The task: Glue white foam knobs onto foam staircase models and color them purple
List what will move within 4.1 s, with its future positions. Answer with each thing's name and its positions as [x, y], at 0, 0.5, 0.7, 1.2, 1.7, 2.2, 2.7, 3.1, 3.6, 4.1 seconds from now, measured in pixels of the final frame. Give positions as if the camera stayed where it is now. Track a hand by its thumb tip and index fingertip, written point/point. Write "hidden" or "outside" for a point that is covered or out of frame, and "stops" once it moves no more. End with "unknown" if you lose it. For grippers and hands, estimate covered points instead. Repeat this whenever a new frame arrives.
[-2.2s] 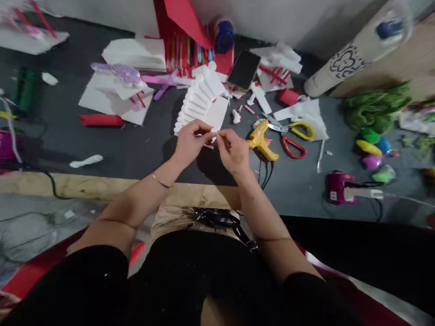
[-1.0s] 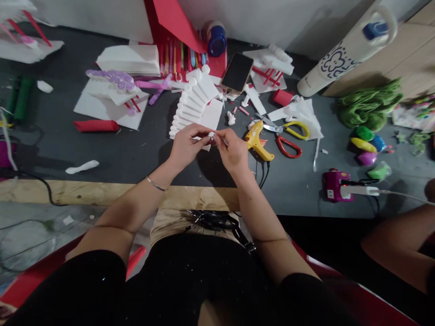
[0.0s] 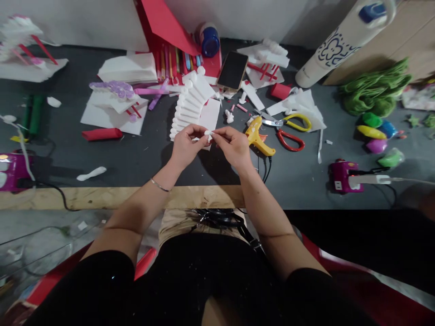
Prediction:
left hand: [213, 137]/[205, 135] [210, 135]/[204, 133] [208, 135]/[205, 134] [209, 134]/[208, 128] [208, 134]/[208, 130] [209, 133]/[208, 132] [210, 137]/[211, 128] [209, 133]/[209, 131] [209, 134]/[205, 132] [211, 136]/[204, 134]

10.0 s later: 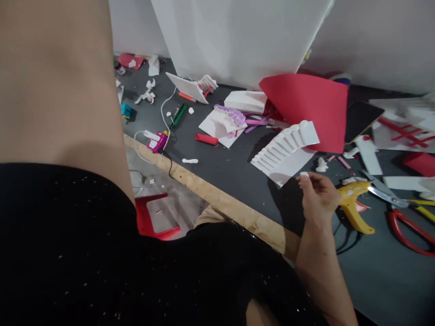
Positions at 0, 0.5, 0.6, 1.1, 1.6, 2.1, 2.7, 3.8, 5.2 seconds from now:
small white foam knob: [304, 176] [306, 176] [305, 174] [299, 174] [296, 169] [296, 166] [296, 169] [298, 165] [294, 163]
yellow hot glue gun: [352, 201] [352, 201] [352, 201] [352, 201] [352, 201] [352, 201] [352, 201] [352, 201] [349, 189]
right hand: [300, 174]/[303, 175] [303, 174]/[303, 175] [302, 173]/[302, 174] [295, 174]/[294, 172] [293, 170]/[290, 169] [296, 171]/[290, 171] [295, 173]/[289, 174] [296, 167]/[291, 165] [344, 201]/[353, 186]

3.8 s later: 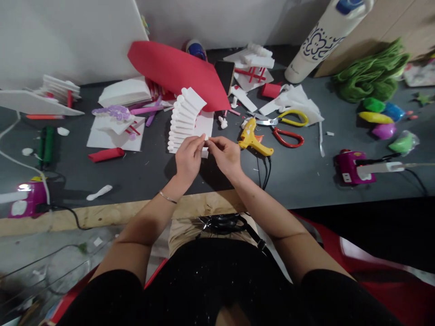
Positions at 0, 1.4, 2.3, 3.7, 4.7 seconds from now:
yellow hot glue gun: [251, 138] [247, 138] [256, 136] [224, 150] [224, 153]
right hand: [205, 142]/[202, 142] [252, 148]/[250, 134] [243, 145]/[244, 144] [216, 157]/[220, 162] [215, 161]/[227, 164]

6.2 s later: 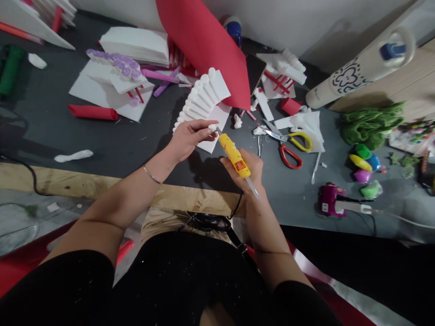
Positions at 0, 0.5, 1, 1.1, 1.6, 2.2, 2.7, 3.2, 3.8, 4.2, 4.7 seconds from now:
small white foam knob: [212, 128] [213, 128] [213, 129] [213, 128] [213, 129] [214, 128] [212, 129] [210, 126] [209, 130] [211, 135] [210, 142]
yellow hot glue gun: [235, 156] [233, 158] [233, 157] [233, 157] [233, 157] [233, 158] [232, 158] [236, 159] [241, 142] [233, 148] [233, 150]
left hand: [217, 132]/[218, 125] [219, 133]/[218, 125] [220, 134]/[218, 126] [220, 134]/[219, 126] [219, 134]/[219, 126] [218, 134]/[218, 125] [218, 134]/[218, 127] [216, 133]/[213, 126] [216, 136]/[207, 128] [217, 142]/[206, 134] [222, 148]/[207, 142]
right hand: [221, 157]/[234, 167] [216, 158]/[235, 167] [233, 157]/[237, 167] [234, 157]/[237, 168] [234, 157]/[238, 167] [235, 158]/[236, 167] [231, 156]/[236, 167] [225, 157]/[235, 166] [225, 149]/[237, 147] [224, 159]/[232, 153] [228, 163]/[235, 155]

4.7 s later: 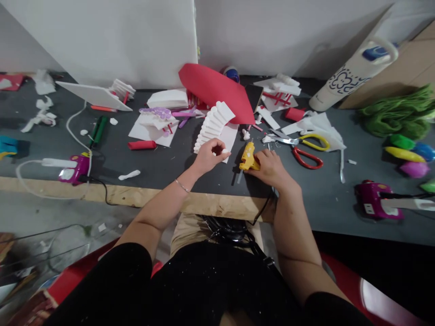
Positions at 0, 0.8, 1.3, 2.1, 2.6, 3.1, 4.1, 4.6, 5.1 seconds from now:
small white foam knob: [225, 151] [229, 156] [227, 156] [233, 154] [232, 152] [234, 151] [228, 145] stops
yellow hot glue gun: [248, 158] [248, 154] [248, 154] [248, 154] [248, 154] [248, 154] [249, 157] [277, 153] [255, 162]
left hand: [235, 155]/[222, 152] [239, 157]/[226, 156] [230, 156]/[228, 157] [234, 156]/[234, 154] [231, 155]/[231, 152] [233, 155]/[233, 149] [232, 148]/[225, 146] [227, 139]/[226, 151] [223, 142]/[227, 146]
right hand: [246, 170]/[251, 162] [241, 158]/[241, 156] [230, 159]/[232, 159] [234, 155]/[233, 157] [232, 155]/[233, 152] [235, 152]/[236, 152] [250, 167]/[253, 162] [257, 159]/[257, 161] [242, 165]/[250, 172]

